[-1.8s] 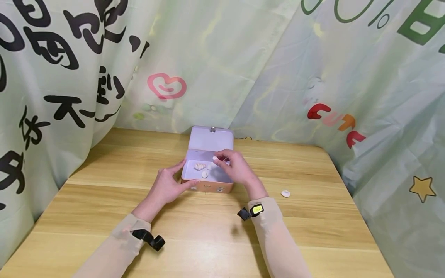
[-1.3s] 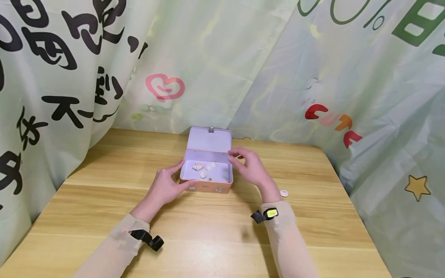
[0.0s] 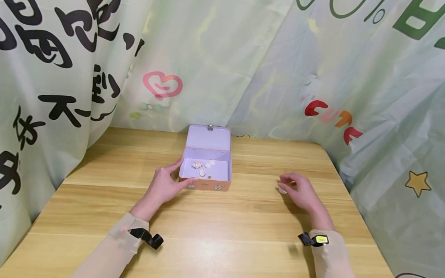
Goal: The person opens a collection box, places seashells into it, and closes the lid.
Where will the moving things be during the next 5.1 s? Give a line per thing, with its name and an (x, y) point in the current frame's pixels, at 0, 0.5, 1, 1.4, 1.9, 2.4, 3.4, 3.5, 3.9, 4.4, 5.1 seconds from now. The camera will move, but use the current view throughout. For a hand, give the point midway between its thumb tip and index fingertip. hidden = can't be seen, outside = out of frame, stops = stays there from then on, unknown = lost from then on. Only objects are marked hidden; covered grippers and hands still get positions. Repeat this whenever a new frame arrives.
white oval seashell: (282, 190) (283, 190) (280, 182) (272, 169) (257, 159) (242, 153) (213, 159) (212, 159) (210, 161) (214, 172) (214, 172)
left hand: (194, 169) (194, 168) (194, 169) (194, 169) (195, 168) (194, 169) (194, 168) (194, 168) (194, 168) (194, 168) (190, 145)
right hand: (285, 181) (288, 191) (284, 183) (276, 170) (261, 159) (245, 154) (216, 161) (215, 162) (213, 164) (217, 159) (233, 146)

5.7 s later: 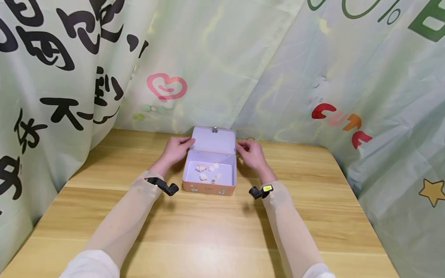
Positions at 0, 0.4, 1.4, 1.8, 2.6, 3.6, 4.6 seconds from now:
left hand: (198, 138) (197, 137) (198, 135) (197, 134) (196, 140) (196, 145) (194, 153)
right hand: (242, 145) (240, 147) (242, 143) (242, 145) (243, 150) (240, 161) (216, 169)

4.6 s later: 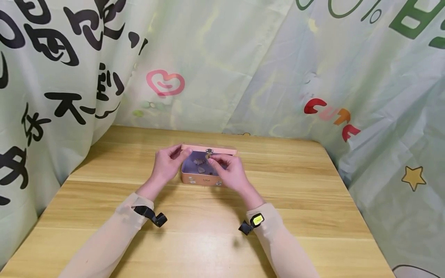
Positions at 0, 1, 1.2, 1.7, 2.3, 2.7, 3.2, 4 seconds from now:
left hand: (192, 147) (193, 157) (194, 159) (194, 163) (194, 167) stops
right hand: (213, 161) (210, 177) (210, 180) (209, 184) (210, 188) (213, 187) (215, 185) (222, 183)

